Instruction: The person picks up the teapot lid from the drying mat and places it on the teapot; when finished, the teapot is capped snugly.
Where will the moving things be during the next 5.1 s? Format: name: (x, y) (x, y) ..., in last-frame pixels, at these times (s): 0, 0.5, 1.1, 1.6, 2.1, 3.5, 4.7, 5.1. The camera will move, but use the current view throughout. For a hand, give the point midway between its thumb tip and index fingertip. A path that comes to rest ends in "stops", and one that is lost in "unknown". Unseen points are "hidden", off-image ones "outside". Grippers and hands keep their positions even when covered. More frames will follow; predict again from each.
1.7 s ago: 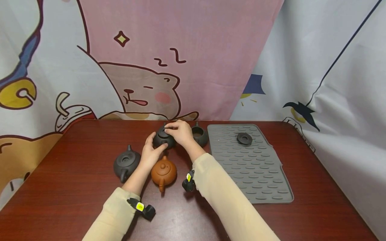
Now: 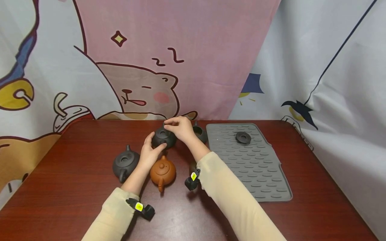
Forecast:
left hand: (163, 137) (163, 137) (163, 137) (163, 138) (163, 137) (192, 127) (194, 134) (194, 135)
right hand: (168, 124) (175, 119) (199, 123) (225, 124) (244, 125) (250, 134) stops

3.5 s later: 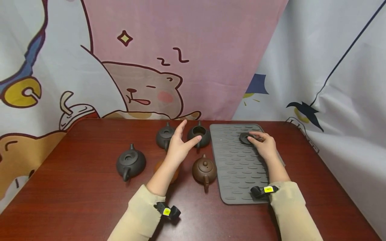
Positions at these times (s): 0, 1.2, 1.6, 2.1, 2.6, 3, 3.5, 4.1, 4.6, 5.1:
dark gray round teapot lid: (247, 138) (247, 139) (247, 135) (243, 129) (232, 125) (220, 124) (206, 125) (200, 129) stops
left hand: (197, 127) (198, 134) stops
right hand: (254, 135) (254, 136) (254, 133) (250, 127) (238, 123) (225, 122) (212, 122) (205, 125) (203, 127) (203, 128)

